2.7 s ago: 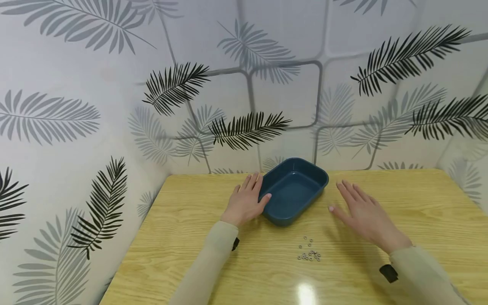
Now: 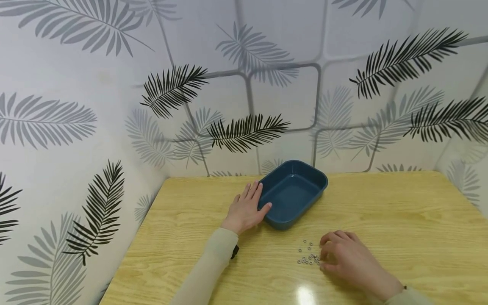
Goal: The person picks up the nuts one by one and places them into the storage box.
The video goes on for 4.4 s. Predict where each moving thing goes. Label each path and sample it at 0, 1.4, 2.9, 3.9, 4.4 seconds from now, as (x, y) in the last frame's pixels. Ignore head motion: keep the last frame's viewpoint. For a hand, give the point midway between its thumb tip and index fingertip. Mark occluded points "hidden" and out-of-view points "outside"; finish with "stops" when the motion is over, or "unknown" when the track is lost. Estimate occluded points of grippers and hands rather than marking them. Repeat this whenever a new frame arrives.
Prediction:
small silver hex nut: hidden hidden (320, 247) (319, 231) (319, 225)
right hand: (316, 255) (312, 257) (317, 241) (315, 226) (316, 222)

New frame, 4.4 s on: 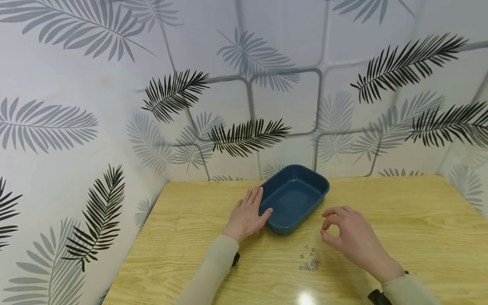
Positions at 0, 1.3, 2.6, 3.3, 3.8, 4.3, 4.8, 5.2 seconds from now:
small silver hex nut: (321, 230) (318, 214) (311, 203) (307, 198) (302, 195) (299, 193) (294, 193) (292, 193)
right hand: (318, 227) (315, 211) (308, 201) (305, 196) (300, 193) (297, 192) (293, 190) (289, 192)

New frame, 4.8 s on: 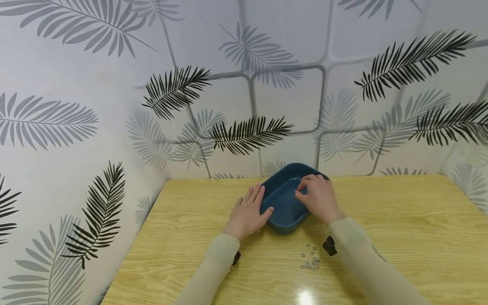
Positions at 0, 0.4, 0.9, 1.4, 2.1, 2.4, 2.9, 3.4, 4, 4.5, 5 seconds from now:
right hand: (294, 189) (291, 191) (288, 193) (291, 192) (299, 195) (303, 197) (307, 201) (308, 208) (307, 220) (308, 228) (313, 239)

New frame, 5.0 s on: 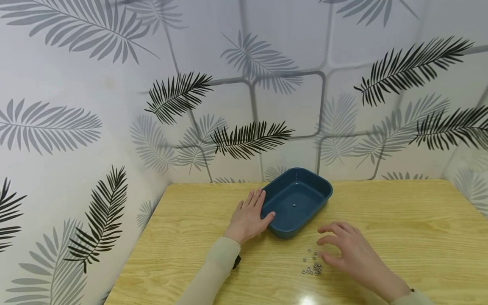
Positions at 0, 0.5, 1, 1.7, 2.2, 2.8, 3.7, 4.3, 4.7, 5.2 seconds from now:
small silver hex nut: hidden hidden hidden hidden hidden hidden (320, 257) (320, 246) (319, 237) (319, 226)
right hand: (314, 243) (315, 256) (315, 260) (314, 261) (313, 260) (313, 260) (314, 251) (315, 240) (315, 232) (314, 223)

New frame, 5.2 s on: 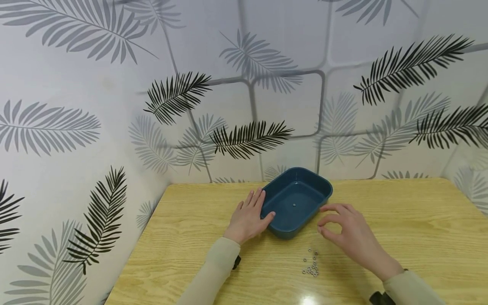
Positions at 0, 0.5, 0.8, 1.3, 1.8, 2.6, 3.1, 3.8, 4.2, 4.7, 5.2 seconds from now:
small silver hex nut: (319, 226) (315, 218) (311, 212) (307, 204) (300, 199) (296, 203) (294, 214) stops
right hand: (314, 223) (310, 214) (307, 209) (303, 202) (297, 196) (293, 201) (292, 200) (300, 203) (304, 207) (308, 215) (312, 229)

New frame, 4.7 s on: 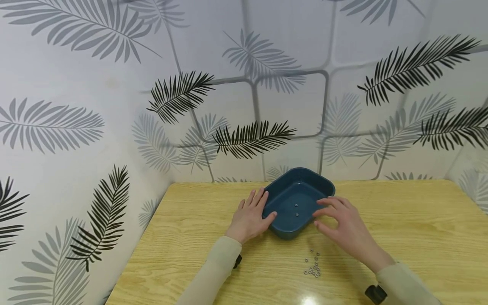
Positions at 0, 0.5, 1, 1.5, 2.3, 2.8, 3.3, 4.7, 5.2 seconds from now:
right hand: (310, 215) (314, 230) (309, 245) (304, 258) (307, 268) (308, 267) (307, 266) (308, 262) (310, 259)

